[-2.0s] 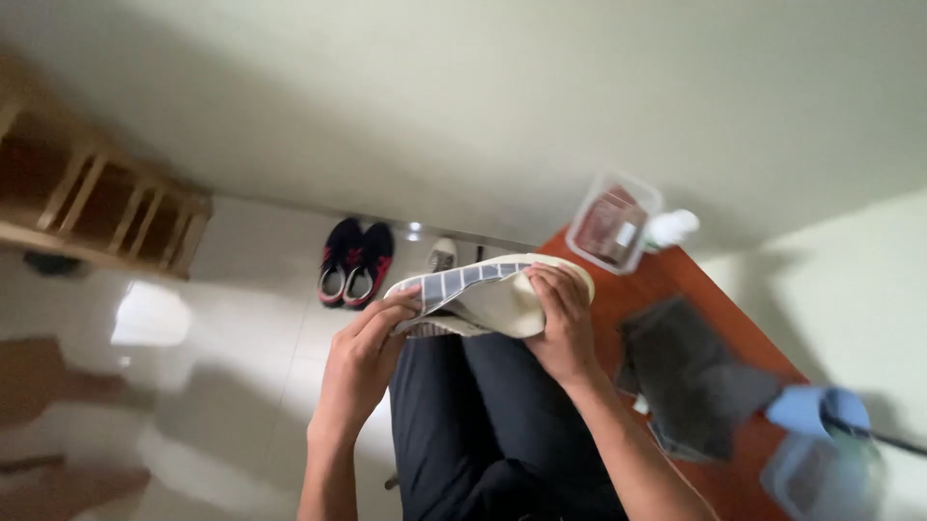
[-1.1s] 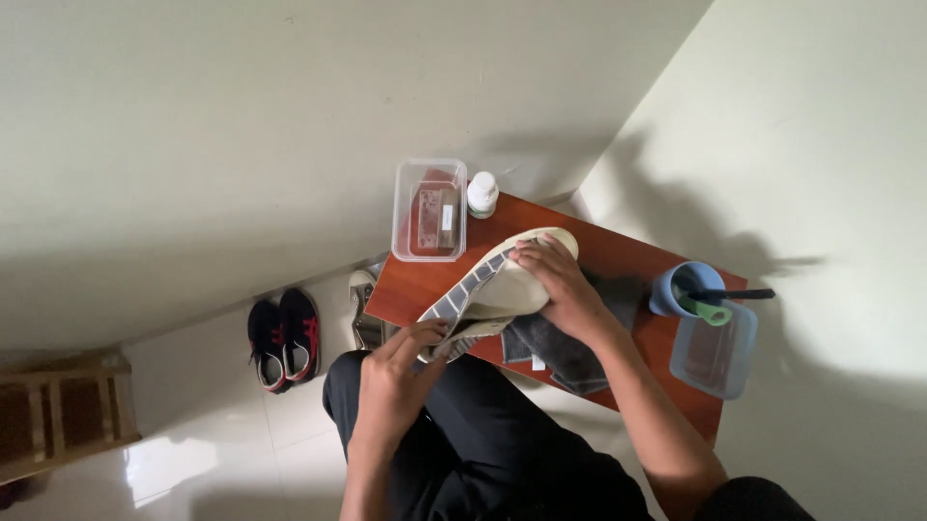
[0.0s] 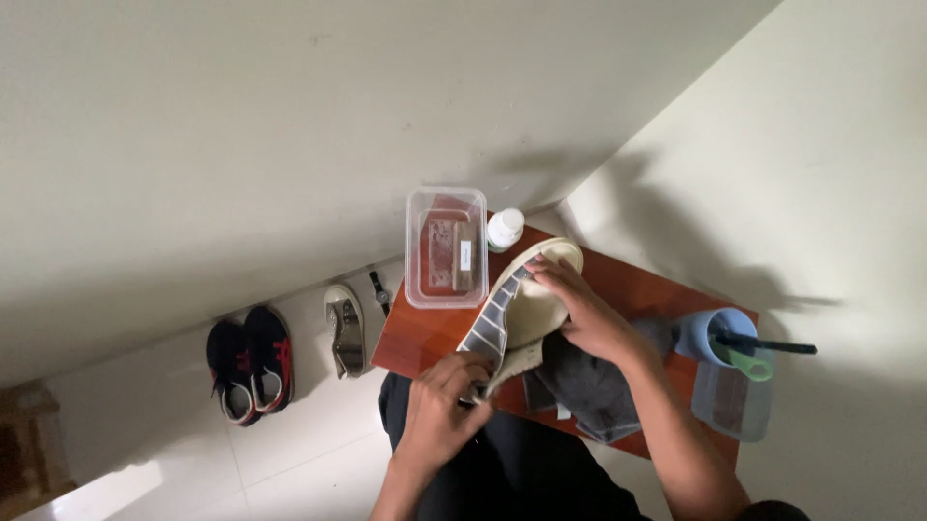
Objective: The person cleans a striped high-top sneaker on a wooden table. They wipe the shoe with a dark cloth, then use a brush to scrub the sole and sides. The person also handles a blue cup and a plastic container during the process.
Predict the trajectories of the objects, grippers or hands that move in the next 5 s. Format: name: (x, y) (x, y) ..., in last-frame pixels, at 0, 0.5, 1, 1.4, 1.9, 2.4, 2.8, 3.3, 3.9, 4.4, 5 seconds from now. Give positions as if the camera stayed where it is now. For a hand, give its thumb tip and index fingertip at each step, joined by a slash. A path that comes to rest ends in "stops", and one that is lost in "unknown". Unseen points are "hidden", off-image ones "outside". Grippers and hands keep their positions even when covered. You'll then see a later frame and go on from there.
dark grey cloth: (591, 379) (602, 361) (605, 392) (611, 403) (604, 396) (627, 401) (637, 404) (631, 406) (641, 420) (631, 402) (613, 406)
left hand: (491, 390)/(485, 380) (491, 405)/(481, 357) (484, 386)/(472, 358) (511, 389)/(485, 377) (547, 429)/(538, 421) (593, 473)/(607, 473) (602, 480)/(609, 465) (622, 428)/(623, 398) (605, 449)/(597, 398) (607, 421)/(600, 384) (710, 394)/(690, 332)
right hand: (567, 325)/(527, 271) (535, 355)/(584, 301) (577, 369)/(572, 346) (587, 389)/(584, 369) (581, 406)/(605, 381) (625, 420)/(623, 395) (626, 416)/(625, 393) (620, 408)/(638, 388) (600, 404)/(631, 373) (602, 421)/(624, 397) (700, 411)/(790, 416)

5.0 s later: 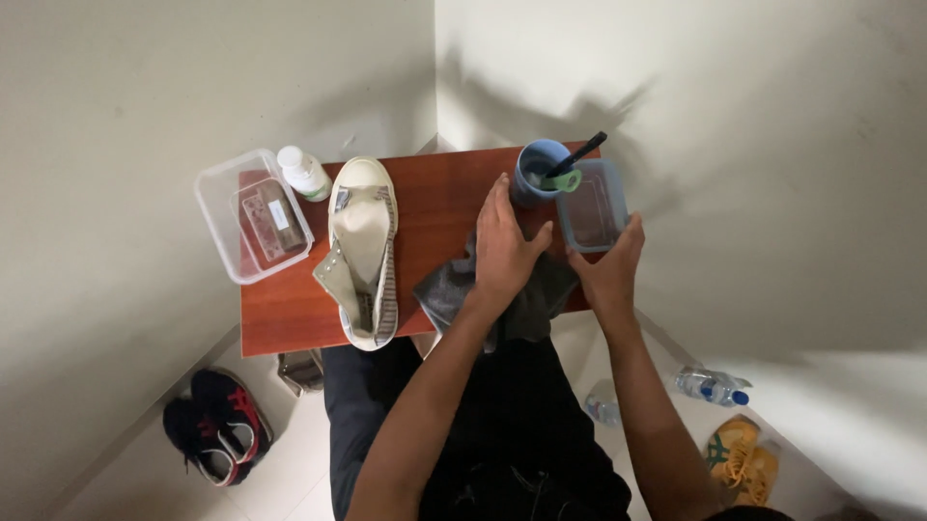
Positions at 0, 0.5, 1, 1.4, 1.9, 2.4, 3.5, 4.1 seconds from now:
left hand: (550, 226)/(504, 179) (539, 229)/(497, 183) (521, 297)/(516, 263) (415, 346)/(414, 320) (274, 359)/(266, 327) (306, 332)/(300, 308) (314, 338)/(311, 311) (311, 389)/(308, 340)
right hand: (564, 249)/(639, 212) (568, 245)/(640, 203) (591, 246)/(631, 230) (583, 242)/(613, 224) (569, 273)/(592, 257) (578, 265)/(584, 263) (578, 265)/(583, 264) (569, 276)/(579, 266)

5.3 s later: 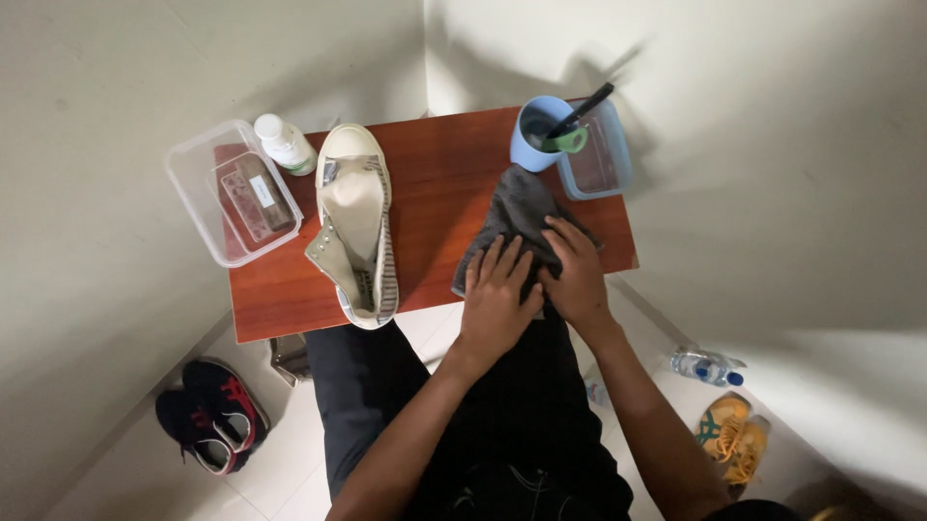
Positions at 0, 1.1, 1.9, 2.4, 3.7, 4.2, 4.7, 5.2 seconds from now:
striped high-top sneaker: (355, 226) (377, 218) (449, 251) (454, 256) (395, 258) (391, 259) (385, 252) (380, 257)
left hand: (540, 288)/(531, 253) (397, 311)/(385, 278) (322, 263)/(309, 239) (331, 277)/(313, 237) (393, 337)/(366, 300) (313, 293)/(307, 274) (332, 291)/(302, 271) (303, 271)/(278, 242)
right hand: (542, 264)/(543, 229) (398, 295)/(410, 259) (499, 256)/(497, 253) (529, 210)/(521, 199) (410, 331)/(407, 305) (416, 245)/(418, 226) (403, 234)/(405, 224) (355, 245)/(345, 229)

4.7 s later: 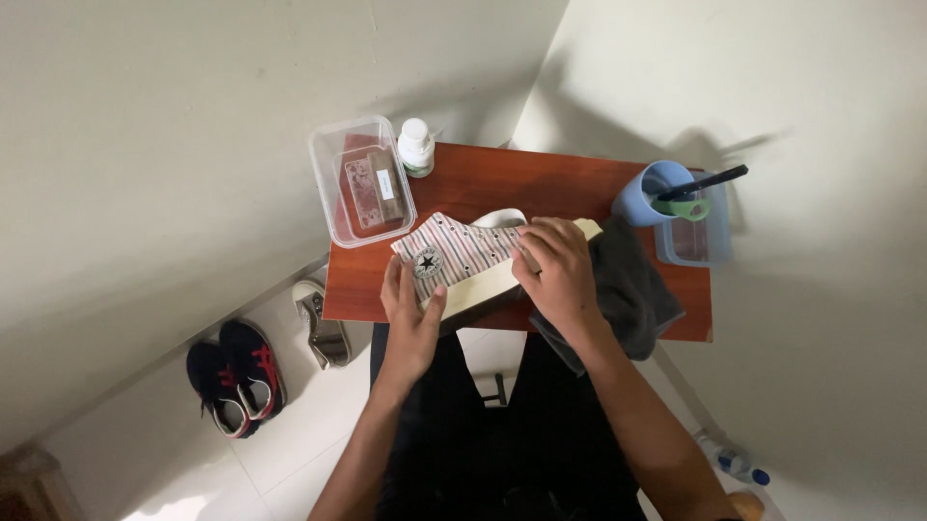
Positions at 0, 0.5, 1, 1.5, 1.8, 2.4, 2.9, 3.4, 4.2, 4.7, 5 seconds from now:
wooden shoe brush: (385, 185) (385, 185) (385, 185) (359, 170) (361, 177) (402, 195) (523, 226) (712, 288) (694, 232) stops
left hand: (445, 288)/(411, 262) (424, 262)/(407, 231) (358, 214)/(339, 179) (343, 212)/(349, 188) (345, 211)/(340, 185) (371, 210)/(358, 172) (513, 245)/(511, 197) (709, 311)/(720, 255) (687, 287)/(694, 267) (682, 285)/(686, 273) (677, 286)/(681, 273)
right hand: (514, 250)/(518, 241) (475, 251)/(471, 234) (377, 209)/(382, 181) (377, 206)/(362, 184) (371, 204)/(361, 161) (409, 223)/(414, 165) (533, 263)/(534, 198) (710, 318)/(730, 264) (682, 245)/(698, 223) (684, 234)/(698, 205) (689, 246)/(699, 216)

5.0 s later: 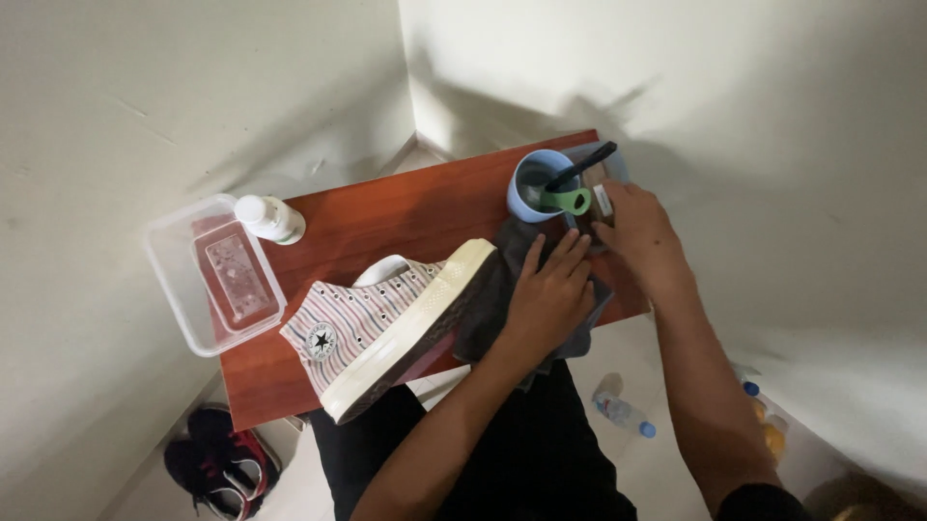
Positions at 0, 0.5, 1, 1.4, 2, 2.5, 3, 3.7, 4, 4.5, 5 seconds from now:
green scrub brush: (566, 200) (566, 200) (566, 200) (575, 189) (567, 181) (571, 199) (593, 235) (213, 307) (196, 277) (234, 266) (228, 300)
black toothbrush: (582, 165) (582, 165) (582, 165) (587, 163) (596, 158) (607, 188) (641, 233) (252, 343) (237, 292) (250, 276) (262, 283)
left hand: (589, 279)/(589, 265) (591, 284)/(590, 268) (560, 316)/(560, 293) (461, 319)/(457, 295) (451, 313)/(448, 292) (548, 264)/(541, 230) (588, 254)/(622, 249) (231, 305)/(260, 327) (206, 292)/(218, 306) (266, 299)/(234, 292) (338, 406)/(292, 384)
right hand: (597, 223)/(600, 187) (582, 216)/(591, 183) (594, 220)/(612, 193) (587, 192)/(616, 159) (597, 151)/(606, 141) (625, 177)/(636, 176) (668, 252)/(677, 244) (255, 350)/(255, 349) (276, 316)/(268, 316) (303, 332)/(278, 308) (411, 318)/(412, 275)

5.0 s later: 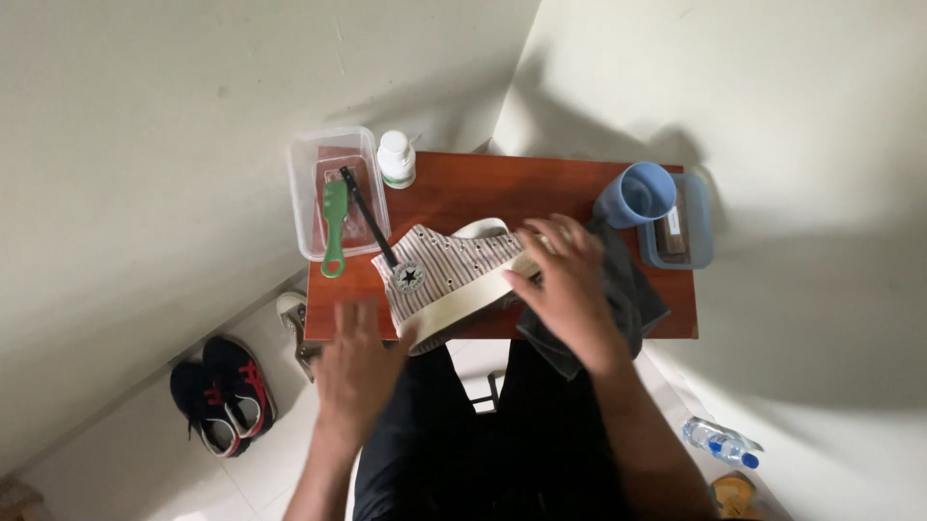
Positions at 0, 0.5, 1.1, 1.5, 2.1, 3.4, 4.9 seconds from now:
striped high-top sneaker: (463, 279) (484, 260) (500, 254) (500, 254) (500, 254) (492, 267) (500, 256)
left hand: (416, 336)/(376, 307) (436, 303)/(406, 266) (486, 305)/(460, 271) (636, 216)/(637, 196) (625, 204)/(628, 188) (460, 326)/(440, 297) (495, 314)/(472, 266)
right hand: (505, 274)/(517, 235) (542, 255)/(557, 229) (636, 216)/(638, 204) (646, 191)/(642, 178) (650, 201)/(638, 211) (462, 374)/(484, 303) (633, 201)/(632, 205)

